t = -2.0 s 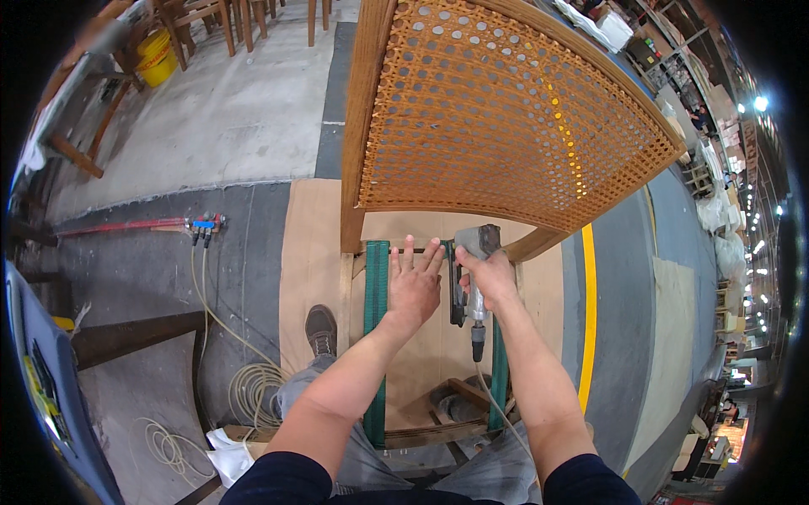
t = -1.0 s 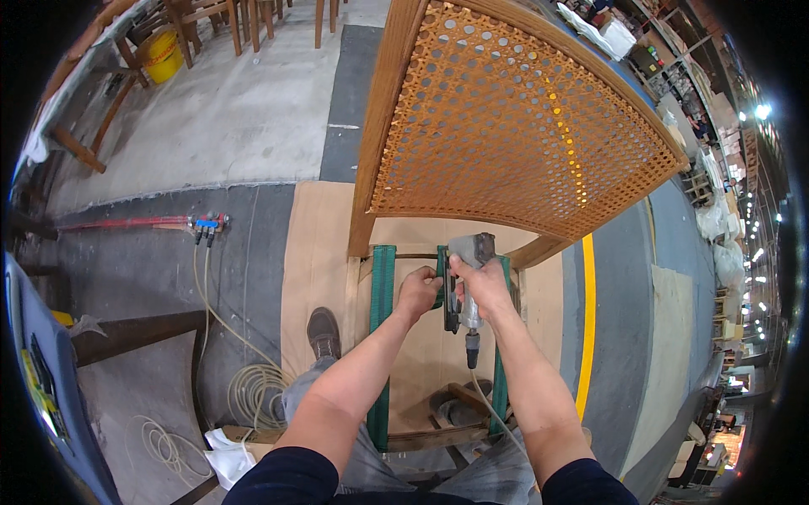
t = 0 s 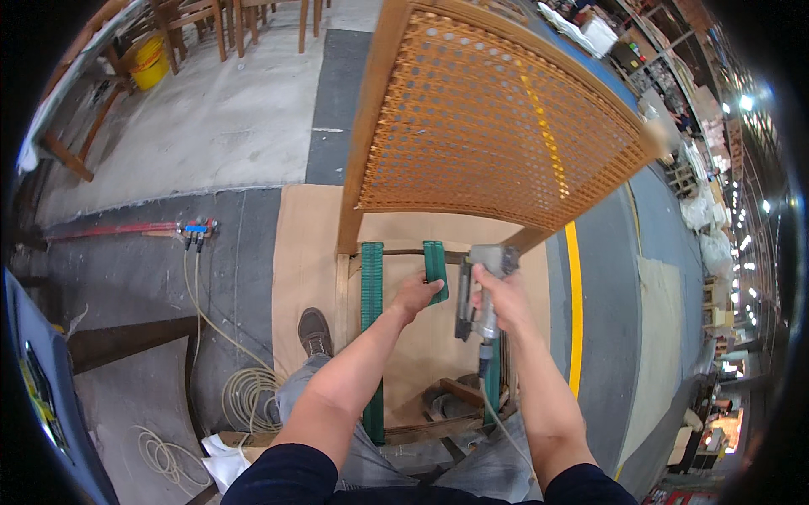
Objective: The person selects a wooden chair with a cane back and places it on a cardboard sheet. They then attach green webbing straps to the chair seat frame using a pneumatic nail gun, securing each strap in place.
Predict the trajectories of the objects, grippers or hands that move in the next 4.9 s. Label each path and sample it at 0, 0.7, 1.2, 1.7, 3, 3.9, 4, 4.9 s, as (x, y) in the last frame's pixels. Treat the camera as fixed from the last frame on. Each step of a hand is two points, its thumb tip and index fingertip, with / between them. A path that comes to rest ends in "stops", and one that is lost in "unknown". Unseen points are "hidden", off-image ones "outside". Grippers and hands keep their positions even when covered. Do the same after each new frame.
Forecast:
grey pneumatic nail gun: (484, 288) (579, 462) (558, 441) (564, 448) stops
green webbing strap: (436, 274) (438, 331) (425, 386) (427, 354) (427, 338) (429, 332) (418, 338) (411, 335)
left hand: (444, 279)/(442, 281) (446, 347)/(441, 349) (435, 423)/(438, 431) (433, 384)/(437, 390) (439, 391)/(409, 380) (435, 389)/(409, 380) (429, 390)/(403, 382) (432, 401)/(416, 384)
right hand: (477, 264)/(477, 268) (596, 449)/(587, 450) (569, 433)/(563, 434) (577, 439)/(583, 431) (418, 378)/(423, 380) (425, 366)/(423, 370) (415, 370)/(414, 375) (425, 330)/(419, 334)

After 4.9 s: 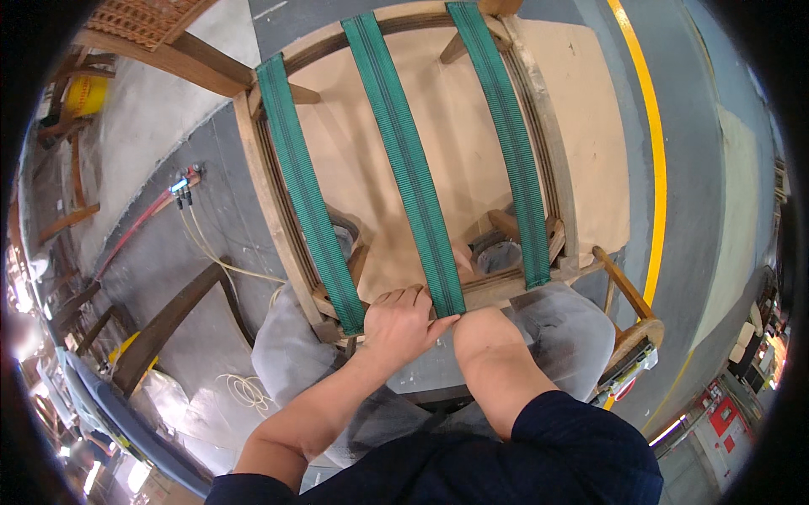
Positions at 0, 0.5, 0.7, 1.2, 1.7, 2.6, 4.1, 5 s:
grey pneumatic nail gun: (631, 369) (631, 369) (631, 369) (631, 369) (631, 369) (629, 349) (464, 402) (541, 476)
green webbing strap: (423, 215) (420, 206) (419, 199) (414, 185) (407, 210) (415, 216) (449, 210) (427, 215)
left hand: (452, 317)/(428, 296) (437, 309)/(435, 293) (421, 271)/(423, 265) (448, 297)/(451, 287) (429, 287)/(422, 288) (435, 271)/(431, 281) (453, 270)/(456, 276) (450, 285)/(435, 266)
right hand: (454, 196)/(444, 205) (445, 202)/(437, 217) (441, 208)/(433, 225) (423, 159)/(400, 174) (431, 235)/(421, 248) (630, 347)/(639, 347) (464, 335)/(473, 341) (534, 385)/(531, 373)

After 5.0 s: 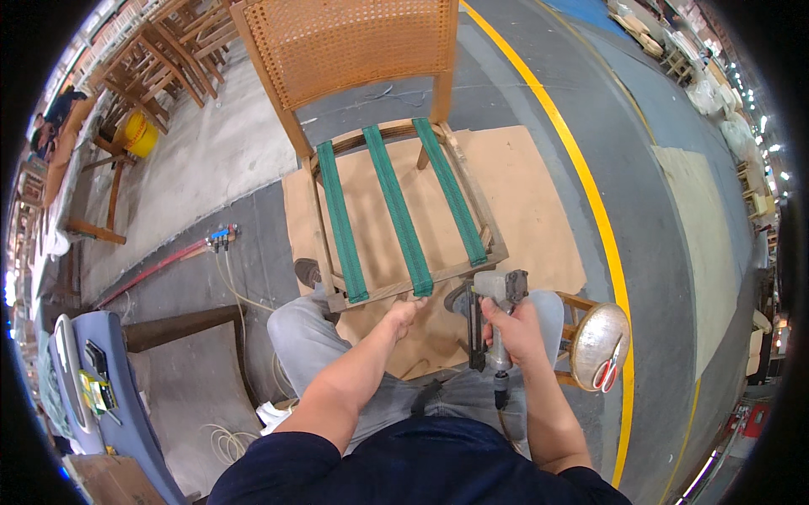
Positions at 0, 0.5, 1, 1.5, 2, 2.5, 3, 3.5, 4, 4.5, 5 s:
grey pneumatic nail gun: (493, 313) (446, 297) (406, 285) (390, 293) (605, 309) (613, 349) stops
green webbing strap: (412, 252) (411, 264) (418, 260) (415, 256) (408, 273) (414, 321) (393, 300) (399, 279) (394, 280) (388, 291) (424, 306)
red and white handled scissors: (608, 367) (608, 367) (608, 367) (608, 367) (607, 366) (606, 366) (606, 365) (577, 340) (454, 282) (575, 305) (612, 380)
left hand: (429, 299)/(419, 296) (410, 251)/(418, 261) (413, 241)/(424, 251) (413, 240)/(423, 250) (414, 265)/(420, 274) (415, 345)/(409, 350) (383, 293)/(389, 299) (382, 264)/(389, 274) (384, 267)/(393, 282) (366, 288)/(378, 288) (416, 307)/(420, 312)
right hand: (483, 300)/(483, 304) (454, 290)/(459, 298) (439, 288)/(446, 295) (429, 295)/(437, 300) (610, 292)/(608, 299) (612, 329)/(601, 333) (599, 367)/(612, 359) (557, 336)/(576, 309) (456, 293)/(451, 272) (541, 305)/(562, 296) (607, 373)/(619, 369)

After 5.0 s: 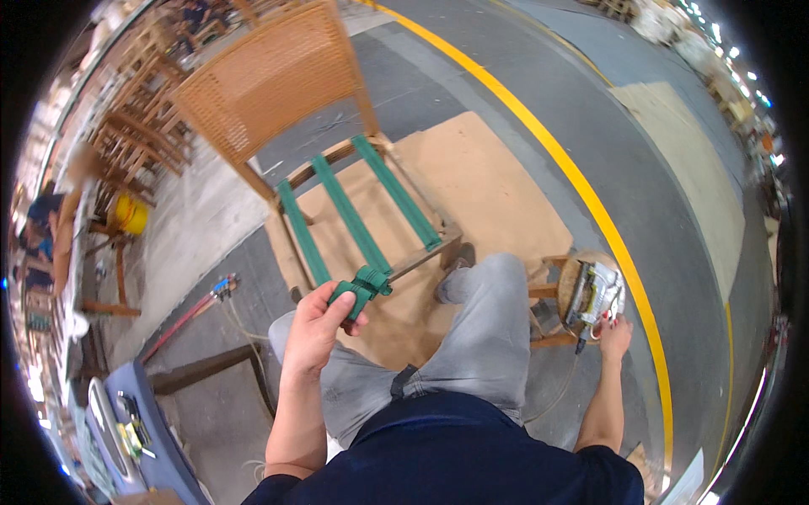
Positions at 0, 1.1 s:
green webbing strap: (359, 292) (333, 283)
left hand: (351, 293)/(358, 298) (286, 241)/(298, 248)
right hand: (606, 316)/(617, 308) (372, 324)/(377, 326)

